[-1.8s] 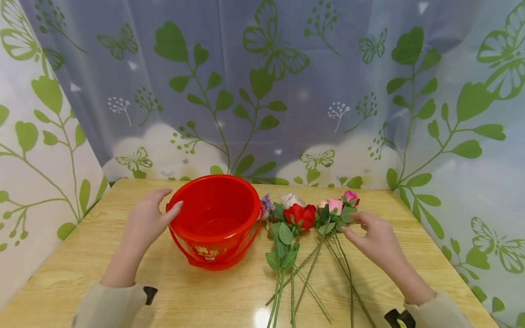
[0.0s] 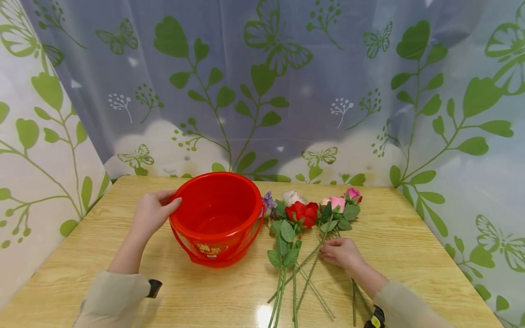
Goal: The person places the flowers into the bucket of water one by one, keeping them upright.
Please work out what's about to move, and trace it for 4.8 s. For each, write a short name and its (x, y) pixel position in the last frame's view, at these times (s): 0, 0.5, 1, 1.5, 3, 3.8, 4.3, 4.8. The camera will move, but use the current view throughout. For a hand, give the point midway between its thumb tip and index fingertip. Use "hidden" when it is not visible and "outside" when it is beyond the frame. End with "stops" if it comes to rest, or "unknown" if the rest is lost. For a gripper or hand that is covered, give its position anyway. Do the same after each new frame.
light pink rose: (326, 234) (327, 234) (330, 230) (336, 223) (353, 182) (345, 159) (342, 140) (333, 116)
right hand: (319, 242) (319, 242) (323, 237) (330, 225) (341, 191) (332, 174) (329, 152) (319, 131)

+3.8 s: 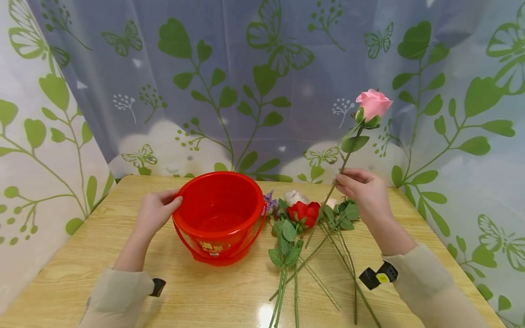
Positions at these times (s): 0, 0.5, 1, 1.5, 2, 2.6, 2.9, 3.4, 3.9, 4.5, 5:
light pink rose: (346, 159) (343, 139) (334, 116) (294, 112) (261, 128) (246, 152) (240, 161) (236, 163) (233, 167) (226, 177) (226, 177)
right hand: (334, 173) (330, 151) (320, 130) (283, 131) (255, 146) (244, 165) (239, 174) (235, 182) (234, 187) (235, 188) (250, 190)

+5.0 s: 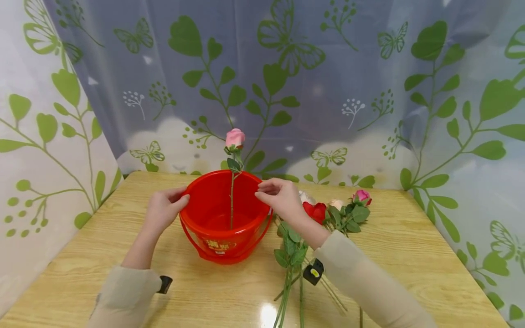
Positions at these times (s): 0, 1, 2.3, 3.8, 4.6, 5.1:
magenta rose: (335, 233) (335, 233) (335, 233) (341, 232) (349, 217) (361, 188)
right hand: (257, 190) (304, 210) (328, 243) (324, 237) (334, 225) (336, 212)

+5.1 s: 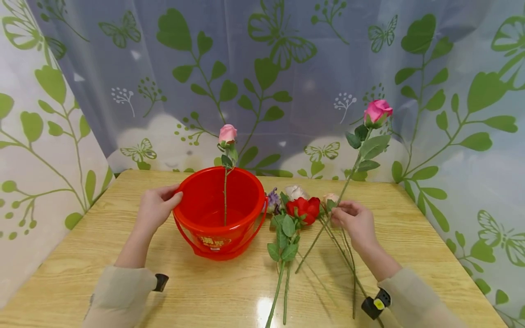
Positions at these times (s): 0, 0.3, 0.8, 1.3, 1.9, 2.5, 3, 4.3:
magenta rose: (349, 179) (342, 162) (335, 142) (334, 105) (311, 71) (283, 76) (264, 112) (251, 143)
right hand: (329, 206) (325, 198) (318, 183) (316, 155) (291, 131) (264, 134) (251, 159) (247, 173)

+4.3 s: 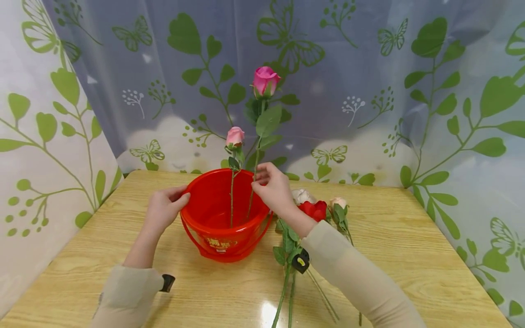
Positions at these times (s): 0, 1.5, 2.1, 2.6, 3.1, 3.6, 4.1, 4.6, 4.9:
magenta rose: (259, 146) (271, 157) (271, 161) (248, 160) stops
right hand: (254, 176) (264, 177) (262, 178) (268, 178) (280, 191) (301, 206) (323, 215) (343, 222) (348, 228)

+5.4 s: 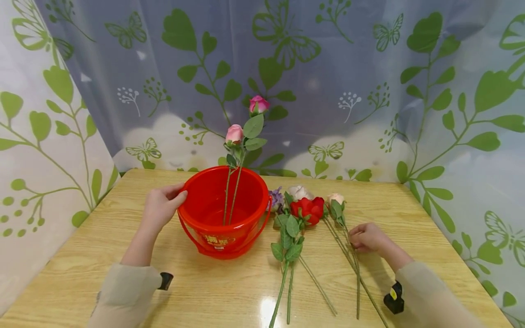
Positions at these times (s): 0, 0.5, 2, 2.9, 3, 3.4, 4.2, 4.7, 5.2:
cream rose: (349, 238) (349, 237) (350, 187) (333, 151) (330, 148) (311, 145) (274, 165) (266, 169) (265, 172)
right hand: (345, 235) (344, 234) (341, 189) (324, 155) (321, 152) (305, 148) (271, 166) (263, 173) (264, 174)

